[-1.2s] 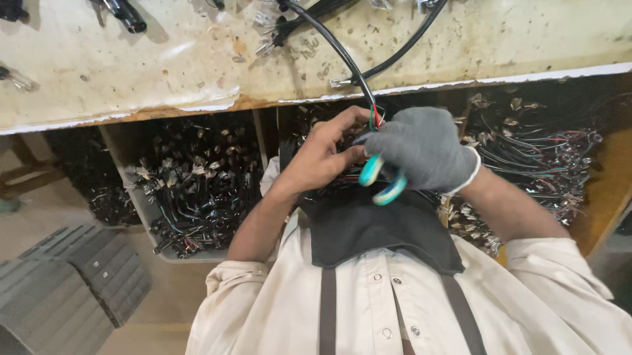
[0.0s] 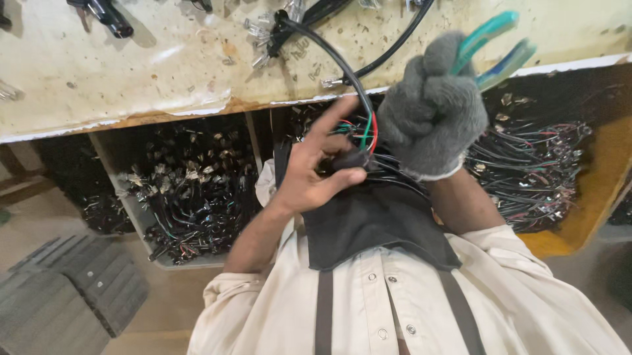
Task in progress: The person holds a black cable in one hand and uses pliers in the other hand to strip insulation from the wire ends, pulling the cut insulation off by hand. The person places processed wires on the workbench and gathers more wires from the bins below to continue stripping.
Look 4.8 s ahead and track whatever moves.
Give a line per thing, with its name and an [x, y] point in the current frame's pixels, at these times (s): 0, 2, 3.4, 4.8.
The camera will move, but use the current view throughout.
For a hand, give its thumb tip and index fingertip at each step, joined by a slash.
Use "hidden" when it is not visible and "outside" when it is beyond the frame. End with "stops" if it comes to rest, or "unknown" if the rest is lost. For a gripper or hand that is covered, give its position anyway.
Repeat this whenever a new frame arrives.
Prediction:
teal-handled pliers: [474, 69] [436, 120] [475, 45] [408, 89]
black cable with colored wires: hidden [335, 50] [411, 161] hidden
black ignition switch: hidden [330, 124] [363, 167] hidden
left hand: [365, 182]/[355, 121] [338, 139]/[339, 107] [378, 176]/[376, 114] unknown
right hand: [406, 86]/[409, 88] [384, 103]/[393, 105] [416, 41]/[438, 40] [413, 75]/[416, 64]

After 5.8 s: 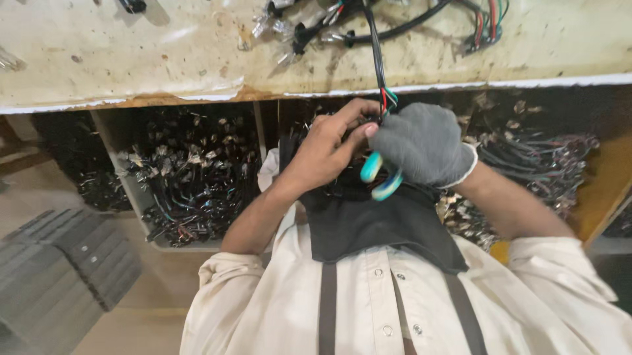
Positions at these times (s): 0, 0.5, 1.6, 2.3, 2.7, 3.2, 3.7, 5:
teal-handled pliers: [381, 172] [536, 123] [472, 31] outside [431, 174] [589, 153] [584, 127] [449, 55]
black cable with colored wires: [375, 44] [362, 37] [413, 178] hidden hidden hidden hidden hidden
black ignition switch: [363, 124] [357, 131] [358, 189] stops
black cable with colored wires: hidden hidden hidden hidden [385, 50] [347, 53] [343, 48] hidden
black ignition switch: hidden hidden hidden hidden [370, 127] [363, 139] [365, 143] hidden
left hand: [374, 129]/[380, 111] [370, 144]/[371, 122] [331, 82]/[330, 64] unknown
right hand: [383, 147]/[377, 137] [426, 95]/[420, 104] [453, 49]/[467, 22] [470, 12]/[471, 14] [397, 175]/[400, 146] [406, 126]/[419, 116] [430, 125]/[443, 107] [452, 40]/[468, 29]

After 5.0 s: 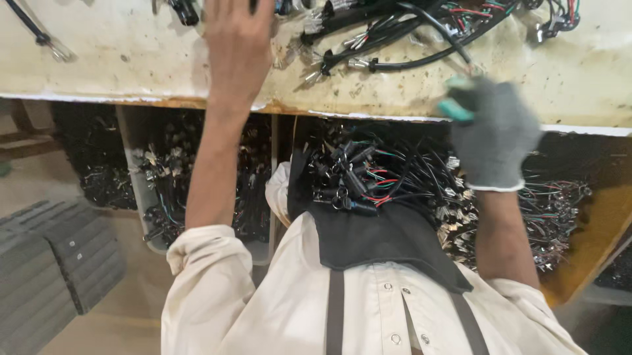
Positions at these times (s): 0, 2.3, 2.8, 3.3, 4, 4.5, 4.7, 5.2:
teal-handled pliers: [460, 101] hidden [432, 110] [452, 104] [513, 158] [508, 130] [506, 118] [501, 89]
black cable with colored wires: hidden hidden [413, 52] [438, 56] [391, 86] [424, 213] hidden hidden
black ignition switch: hidden [234, 28] [242, 18] [379, 147] [373, 164] [361, 176] hidden hidden

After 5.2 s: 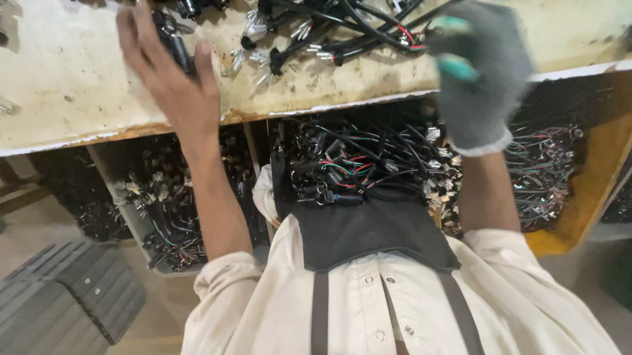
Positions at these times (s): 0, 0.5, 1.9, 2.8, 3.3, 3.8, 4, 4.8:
teal-handled pliers: [454, 49] [412, 82] [407, 83] [528, 185] [519, 85] [381, 75] [378, 73] [409, 125]
black cable with colored wires: [360, 22] [351, 32] hidden hidden hidden hidden hidden hidden
black ignition switch: [176, 47] [238, 98] hidden hidden hidden hidden hidden hidden
black cable with colored wires: hidden hidden [335, 59] [296, 154] [308, 154] hidden hidden hidden
black ignition switch: hidden hidden [328, 128] [349, 174] hidden hidden hidden hidden
black cable with colored wires: hidden hidden hidden hidden hidden [335, 26] [341, 30] [294, 128]
black ignition switch: hidden hidden hidden hidden hidden hidden [139, 43] [337, 139]
left hand: [198, 47]/[160, 23] [225, 112]/[232, 78] [340, 137]/[342, 116] [367, 181]/[373, 155] [370, 171]/[378, 124] [192, 16]/[185, 17] [158, 32]/[99, 12] [345, 139]/[353, 122]
right hand: [438, 52]/[445, 26] [413, 78]/[425, 62] [407, 81]/[421, 66] [382, 166]/[390, 149] [391, 93]/[406, 75] [387, 78]/[402, 67] [390, 85]/[403, 63] [365, 143]/[357, 120]

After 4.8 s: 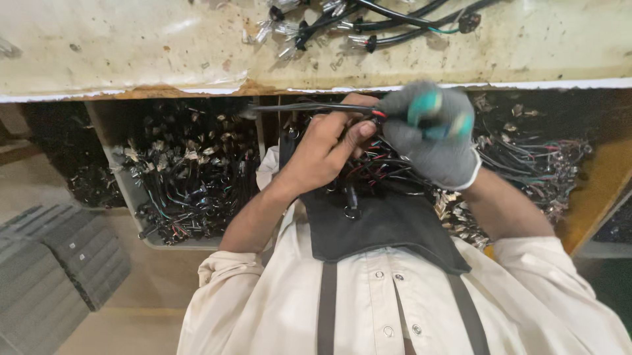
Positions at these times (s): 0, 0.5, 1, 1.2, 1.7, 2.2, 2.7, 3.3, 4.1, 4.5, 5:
teal-handled pliers: [436, 116] [373, 171] [458, 118] [414, 93] [357, 191] [428, 145] [418, 162] [466, 83] [432, 178] [602, 152] [454, 67]
black cable with colored wires: [316, 106] [308, 98] [356, 54] [339, 48] [348, 46] [348, 46] [348, 46] [319, 60] [299, 96] [292, 115] [444, 218]
black ignition switch: [357, 123] [354, 130] [356, 103] [323, 110] [334, 130] [305, 115] [342, 142] [346, 112] [364, 127] [365, 137] hidden
left hand: [366, 124]/[376, 108] [363, 109]/[377, 115] [357, 109]/[367, 99] [336, 104]/[341, 116] [314, 128]/[333, 134] [291, 102]/[319, 107] [339, 144]/[351, 156] [355, 127]/[367, 84] [370, 124]/[382, 115] [359, 141]/[373, 131] [352, 150]/[366, 115]
right hand: [386, 130]/[382, 105] [375, 149]/[370, 122] [434, 84]/[439, 82] [424, 81]/[432, 57] [358, 159]/[358, 137] [387, 119]/[388, 98] [346, 126]/[346, 111] [419, 95]/[421, 90] [394, 159]/[391, 152] [394, 141]/[399, 124] [434, 63]/[440, 31]

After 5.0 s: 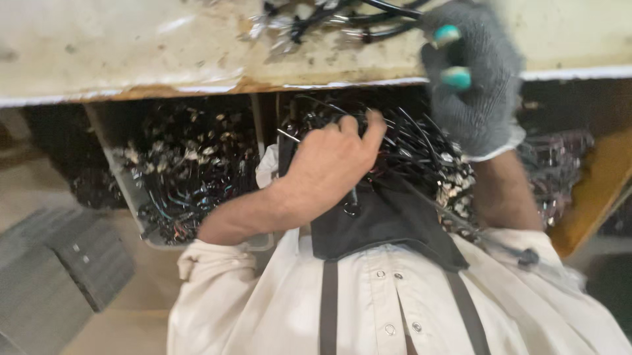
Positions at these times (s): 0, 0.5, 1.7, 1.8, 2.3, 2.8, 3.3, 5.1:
teal-handled pliers: [451, 57] [435, 82] [437, 103] [470, 130] [489, 53] [488, 60] [486, 34] [408, 27]
black cable with colored wires: hidden [387, 32] [309, 77] [303, 76] [445, 182] hidden hidden hidden
black ignition switch: hidden outside [363, 118] [360, 118] [351, 127] [343, 136] hidden hidden
black cable with colored wires: hidden hidden [434, 28] [434, 28] [434, 28] [398, 43] [387, 13] hidden
left hand: [350, 145]/[363, 110] outside [368, 125]/[372, 106] [373, 128]/[377, 105] [354, 154]/[376, 99] outside [359, 129]/[365, 112] unknown
right hand: [430, 54]/[436, 21] [429, 69]/[441, 54] [392, 116]/[396, 116] [403, 116]/[405, 112] [463, 49]/[466, 17] [490, 51]/[494, 38] [463, 31]/[464, 24] [426, 31]/outside

